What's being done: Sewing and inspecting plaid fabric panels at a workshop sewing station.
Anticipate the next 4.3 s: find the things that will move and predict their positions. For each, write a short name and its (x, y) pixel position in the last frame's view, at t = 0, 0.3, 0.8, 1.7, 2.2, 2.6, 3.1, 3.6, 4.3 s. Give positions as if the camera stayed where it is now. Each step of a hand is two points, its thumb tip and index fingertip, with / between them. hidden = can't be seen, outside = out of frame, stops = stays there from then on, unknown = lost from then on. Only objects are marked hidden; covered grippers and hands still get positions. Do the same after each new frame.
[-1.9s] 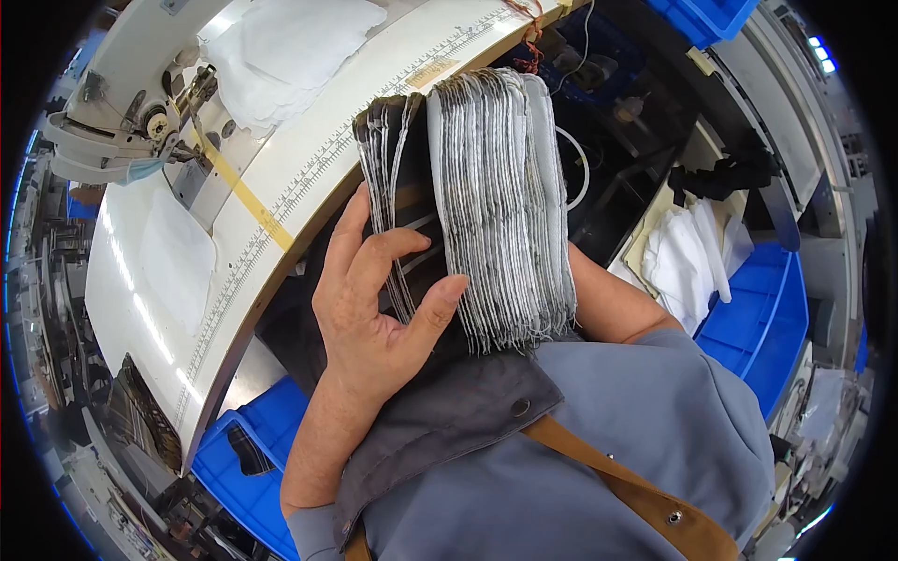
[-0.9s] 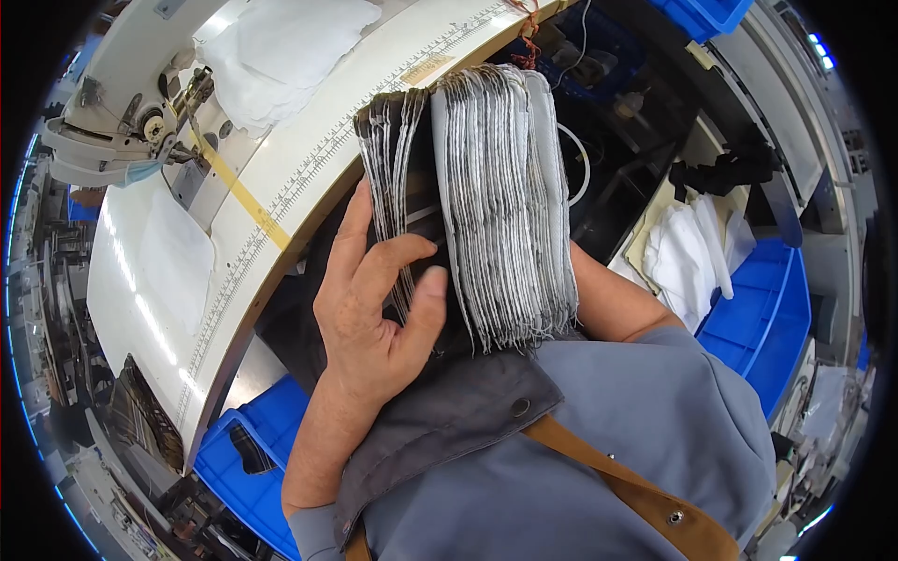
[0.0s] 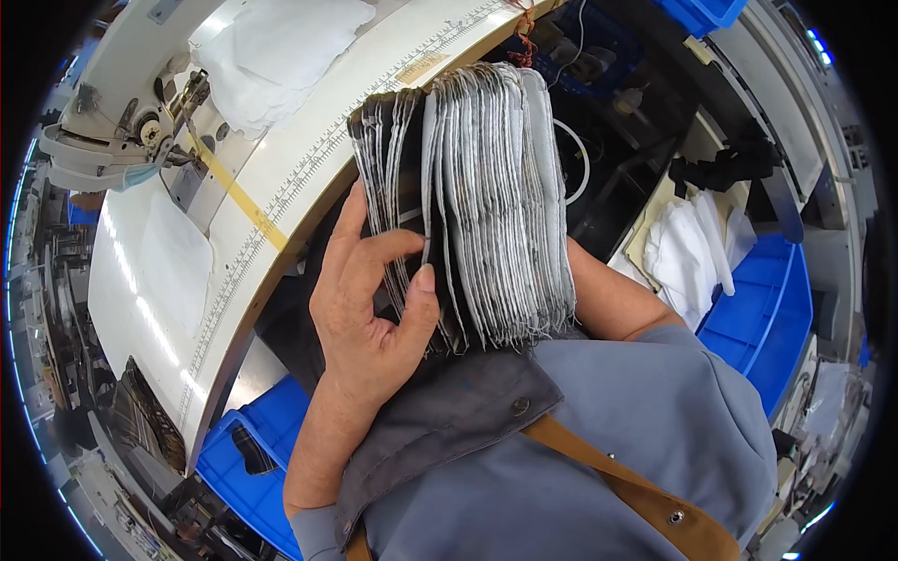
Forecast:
left hand: (423, 274)/(415, 243) (442, 275)/(422, 249) (464, 276)/(424, 245) (455, 273)/(429, 239) (434, 271)/(423, 242) (467, 280)/(432, 244) (454, 279)/(429, 250) (439, 278)/(430, 245) (449, 270)/(434, 250)

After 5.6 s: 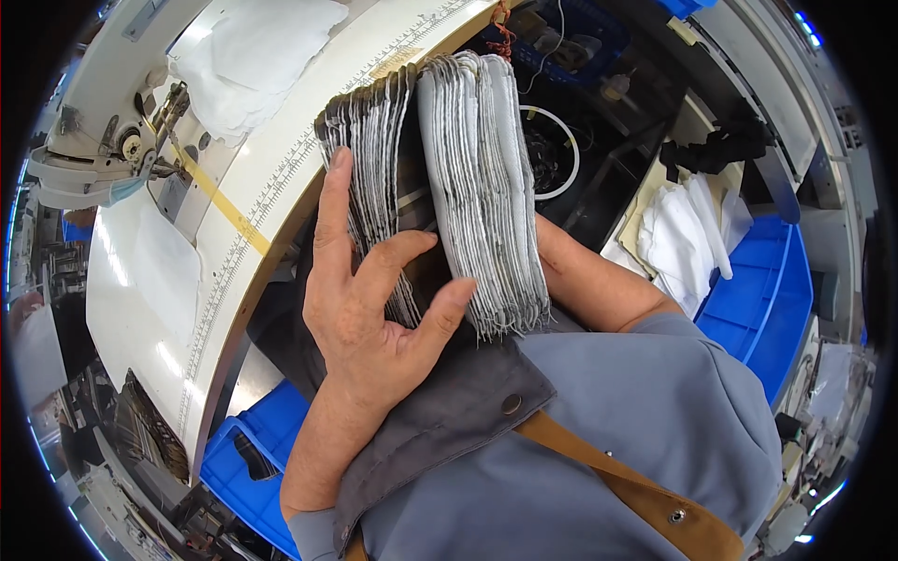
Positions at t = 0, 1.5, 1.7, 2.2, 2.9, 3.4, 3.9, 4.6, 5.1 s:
left hand: (441, 274)/(422, 242) (422, 281)/(418, 242) (432, 284)/(423, 245) (434, 286)/(413, 246) (408, 276)/(397, 264) (408, 269)/(414, 242) (437, 281)/(414, 251) (433, 287)/(411, 252) (394, 285)/(397, 245)

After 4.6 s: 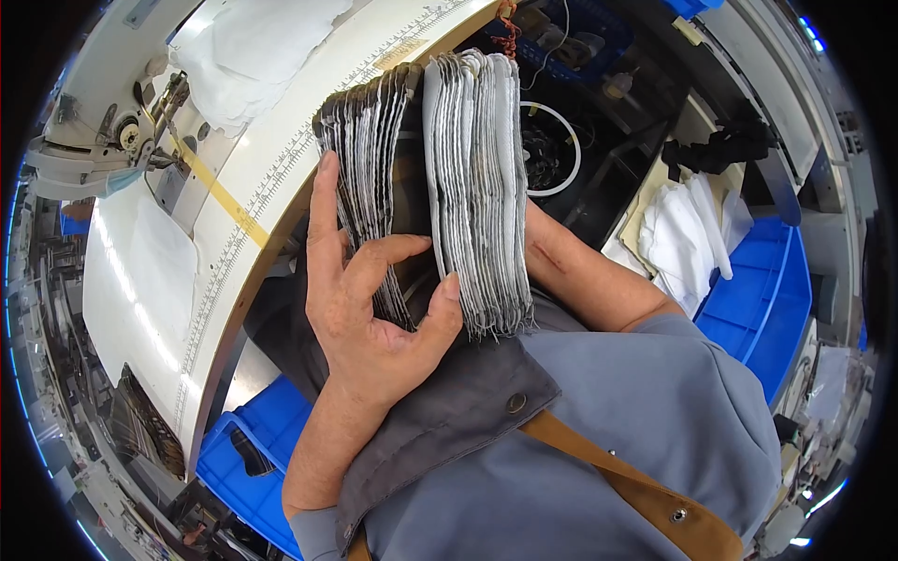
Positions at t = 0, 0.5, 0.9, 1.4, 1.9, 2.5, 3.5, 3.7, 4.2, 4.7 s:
left hand: (435, 280)/(413, 245) (395, 278)/(398, 237) (450, 273)/(420, 247) (432, 276)/(420, 247) (424, 278)/(415, 252) (416, 279)/(422, 249) (401, 270)/(404, 231) (438, 273)/(409, 244) (430, 263)/(402, 244) (440, 265)/(407, 246)
right hand: (457, 151)/(422, 154) (467, 157)/(438, 143) (475, 135)/(420, 155) unknown

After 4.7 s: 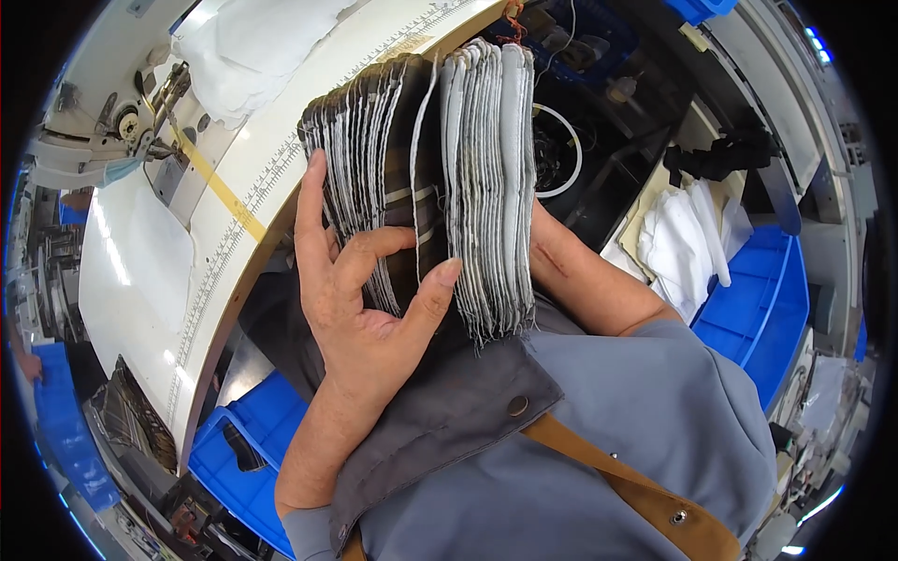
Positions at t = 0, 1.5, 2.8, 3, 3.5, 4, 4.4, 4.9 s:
left hand: (439, 265)/(406, 244) (448, 264)/(418, 242) (449, 266)/(424, 243) (450, 265)/(426, 244) (417, 265)/(424, 239) (413, 254)/(421, 230) (474, 276)/(432, 244) (465, 268)/(434, 240)

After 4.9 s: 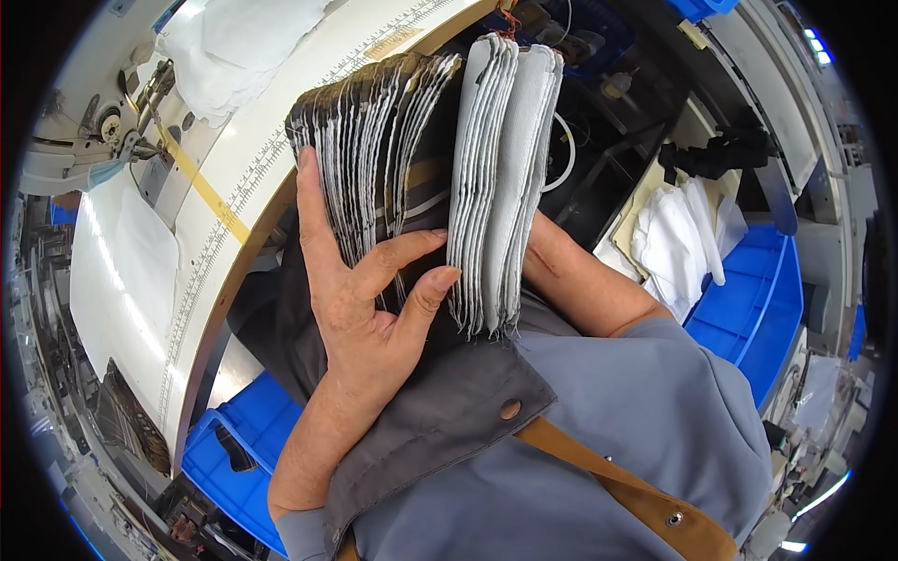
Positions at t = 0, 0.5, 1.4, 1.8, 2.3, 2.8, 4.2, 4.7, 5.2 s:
thick stack of plaid fabric panels: (425, 182) (428, 183) (428, 187) (428, 188) (429, 187) (426, 189) (415, 188) (407, 190) (393, 210)
left hand: (455, 271)/(423, 241) (448, 272)/(428, 238) (406, 274)/(430, 231) (447, 273)/(431, 237) (415, 270)/(430, 232) (452, 274)/(431, 238) (442, 274)/(429, 248) (424, 269)/(407, 261) (407, 247)/(259, 211)
right hand: (479, 127)/(429, 139) (457, 144)/(432, 149) (458, 144)/(430, 144) (458, 144)/(431, 146) (459, 140)/(426, 141) (482, 125)/(424, 136) (495, 124)/(432, 137) (500, 126)/(437, 137) (489, 181)/(439, 161)

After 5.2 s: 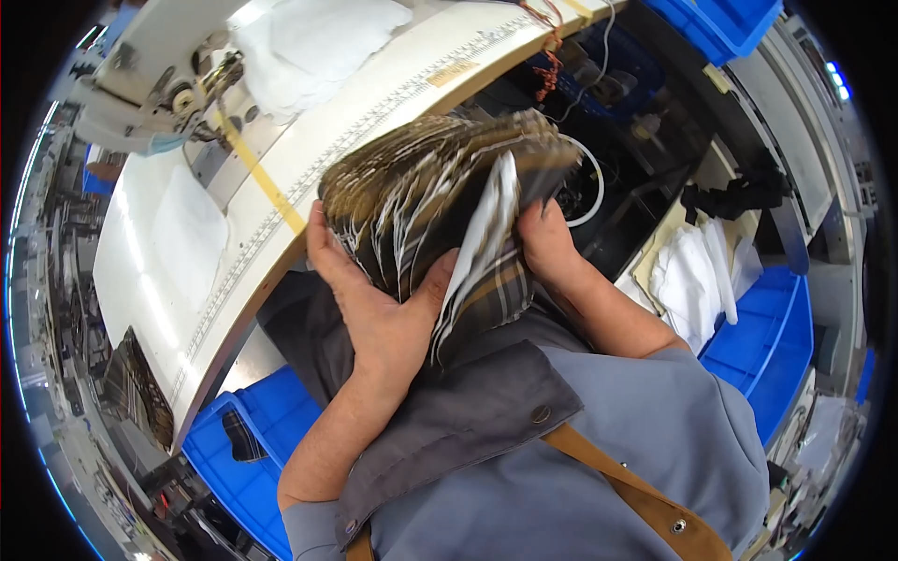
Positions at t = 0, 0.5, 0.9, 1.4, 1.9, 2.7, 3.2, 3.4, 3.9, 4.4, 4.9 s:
thick stack of plaid fabric panels: (438, 222) (465, 223) (350, 248) (287, 375) (319, 359) (318, 356) (258, 398) (224, 495) (260, 441) (255, 435) (255, 425)
thin bunch of white-backed plaid panels: hidden hidden hidden hidden (277, 375) (293, 401) (306, 419) (316, 350) (339, 366) (317, 344) (300, 336)
left hand: (448, 255)/(316, 207) (432, 276)/(361, 235) (326, 342)/(244, 318) (284, 378)/(250, 371) (335, 351)/(296, 328) (312, 340)/(294, 321) (264, 443)/(225, 414) (236, 520)/(195, 493) (244, 458)/(238, 416) (237, 431)/(210, 420) (253, 417)/(232, 436)
right hand: (524, 204)/(479, 184) (533, 209)/(528, 167) (498, 175)/(473, 135) (293, 367)/(231, 236) (304, 361)/(250, 351) (291, 406)/(266, 420) (284, 384)/(264, 393) (290, 299)/(269, 306) (335, 329)/(312, 326) (312, 309)/(289, 301) (291, 297)/(269, 291)

